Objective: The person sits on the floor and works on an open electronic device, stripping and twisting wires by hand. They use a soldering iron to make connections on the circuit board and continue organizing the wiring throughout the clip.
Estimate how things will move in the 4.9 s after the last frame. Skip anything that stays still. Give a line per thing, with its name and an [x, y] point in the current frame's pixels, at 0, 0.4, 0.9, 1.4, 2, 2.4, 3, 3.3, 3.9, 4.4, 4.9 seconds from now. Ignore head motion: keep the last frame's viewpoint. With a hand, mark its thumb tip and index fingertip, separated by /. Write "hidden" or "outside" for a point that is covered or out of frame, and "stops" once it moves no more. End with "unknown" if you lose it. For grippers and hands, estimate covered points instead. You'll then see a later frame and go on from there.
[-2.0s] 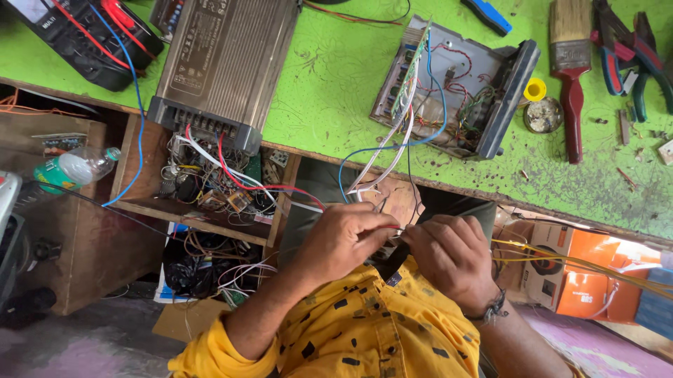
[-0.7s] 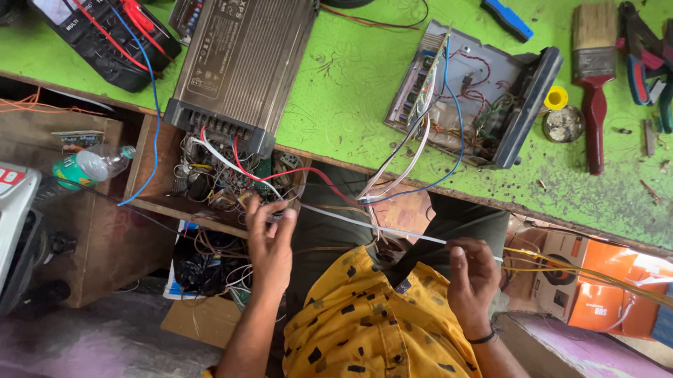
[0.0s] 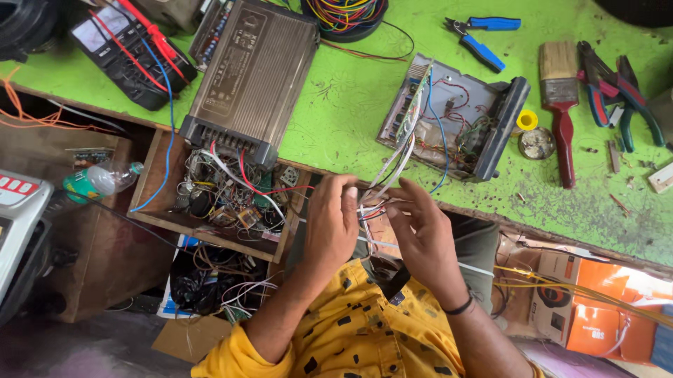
open grey stereo chassis: [454, 120] [454, 120] [454, 120] [454, 120] [457, 120] [498, 112] stops
white and red twin wire: [387, 168] [387, 171] [366, 167] [398, 190] [338, 110] [382, 144] [384, 163] [389, 168] [396, 166] [390, 169] [359, 158]
white and red twin wire: [400, 170] [397, 170] [374, 170] [407, 194] [343, 132] [386, 167] [422, 179] [422, 179] [417, 218] [463, 203] [463, 188]
left hand: [351, 189]/[351, 180] [367, 202]/[370, 188] [356, 194]/[348, 181] [365, 239]/[377, 194] [298, 143]/[309, 144] [319, 203]/[321, 210] [305, 225]/[308, 219] [313, 236]/[312, 231] [326, 237]/[314, 217] [324, 237]/[318, 231] [303, 247]/[296, 239]
right hand: [389, 210]/[402, 180] [382, 195]/[399, 173] [412, 189]/[426, 159] [353, 265]/[351, 252] [460, 178]/[495, 137] [507, 170]/[543, 131] [512, 171]/[557, 138] [444, 238]/[446, 236] [412, 342]/[409, 331] [489, 273]/[495, 263] [669, 326]/outside

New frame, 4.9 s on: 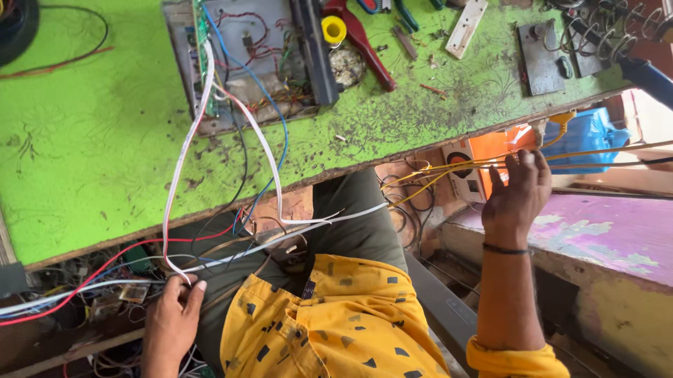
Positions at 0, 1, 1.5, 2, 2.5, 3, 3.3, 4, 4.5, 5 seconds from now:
white and red twin wire: [177, 173] [184, 170] [184, 170] [184, 170] [174, 152] [163, 161] [171, 171] [162, 182] [155, 182] [135, 179]
grey power cord with plug: [300, 231] [309, 226] [363, 213] [353, 212] [353, 224] [340, 226] [361, 223] [335, 224] stops
left hand: [202, 284]/[193, 280] [292, 269]/[266, 237] [288, 240]/[280, 233] [238, 285]/[235, 291] [172, 269]/[173, 273] [175, 278]/[175, 281] [181, 284]/[184, 289] [191, 285]/[197, 293] [183, 286]/[194, 289] [188, 289]/[194, 294]
right hand: [529, 158]/[533, 150] [389, 188]/[380, 187] [463, 160]/[461, 163] [425, 182]/[414, 186] [482, 151]/[488, 137] [468, 148]/[474, 137] [479, 137]/[495, 134] [316, 131]/[316, 108] [308, 130]/[312, 114] [306, 127]/[317, 113]

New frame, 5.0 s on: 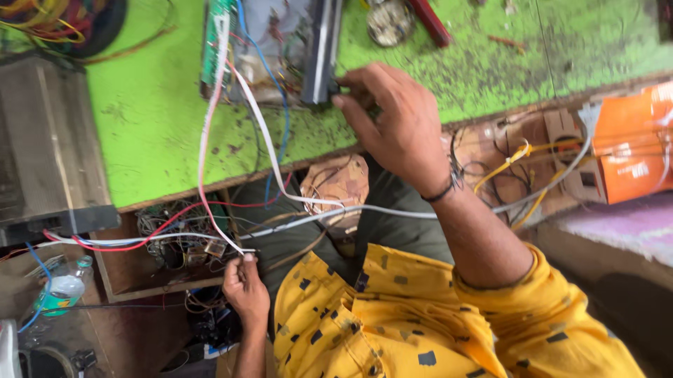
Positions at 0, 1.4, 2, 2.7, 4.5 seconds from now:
green circuit board: [216, 40] [216, 40] [216, 40] [216, 40] outside
white and red twin wire: [202, 152] [228, 170] [222, 160] [215, 148] [215, 148]
left hand: [248, 254]/[254, 260] [244, 262]/[254, 268] [234, 262]/[231, 266] [225, 269]/[229, 264] [285, 19]/[256, 0]
right hand: [338, 101]/[349, 84] [331, 97]/[342, 80] [333, 100]/[342, 81] [519, 124]/[557, 101] outside

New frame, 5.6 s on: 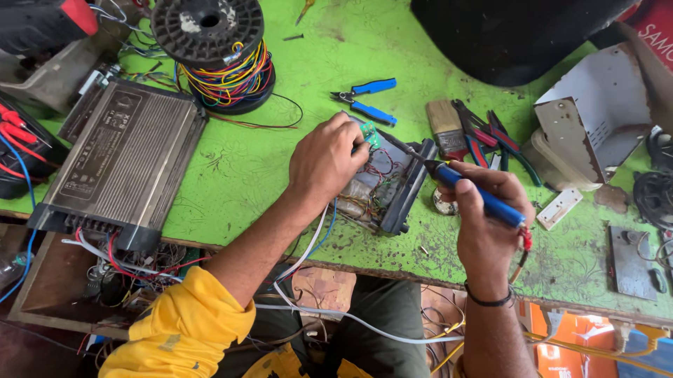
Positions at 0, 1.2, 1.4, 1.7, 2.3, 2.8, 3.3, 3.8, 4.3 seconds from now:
blue soldering iron: [463, 185] [464, 185] [460, 189] [464, 187] [463, 196] [452, 196] [442, 195] [446, 187] [458, 200]
left hand: [366, 145]/[354, 145] [366, 148]/[354, 147] [366, 147]/[354, 147] [367, 147]/[354, 147] [354, 153]/[342, 152] stops
right hand: [464, 179]/[465, 174] [462, 179]/[463, 173] [461, 181]/[461, 177] [465, 178]/[466, 176] [467, 189]/[469, 182] [452, 187]/[454, 181] [441, 188]/[442, 181] [444, 184]/[444, 175] [460, 195]/[461, 185]

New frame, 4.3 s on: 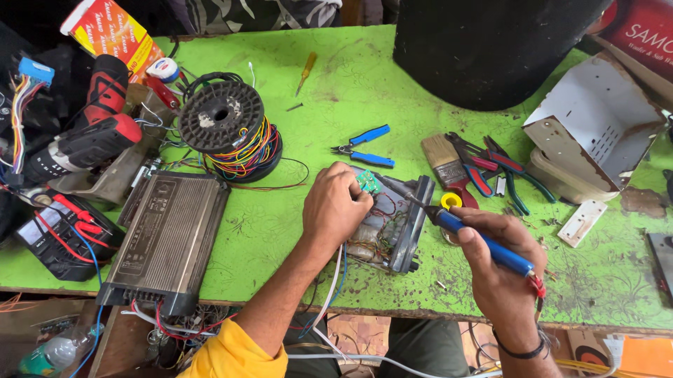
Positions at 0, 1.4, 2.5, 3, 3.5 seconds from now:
green circuit board: [367, 183] [366, 183] [361, 181] [357, 189] [353, 194]
blue soldering iron: [465, 232] [456, 223] [468, 233] [577, 273] hidden
left hand: [364, 196]/[353, 199] [363, 196]/[351, 202] [355, 191]/[346, 191] [353, 203]/[339, 184] [357, 215]/[339, 183]
right hand: [465, 227]/[465, 217] [450, 220]/[452, 210] [465, 227]/[467, 217] [599, 273]/[589, 258] outside

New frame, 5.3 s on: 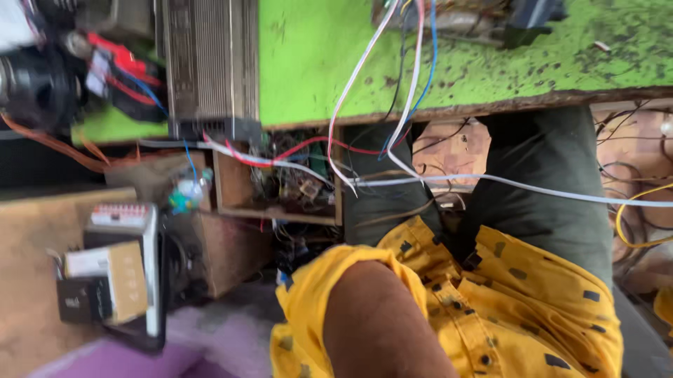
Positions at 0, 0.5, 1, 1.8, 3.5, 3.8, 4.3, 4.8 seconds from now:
brown speaker wire: [389, 217] [389, 217] [389, 217] [389, 217] [391, 210] [392, 226] [349, 275] [402, 341]

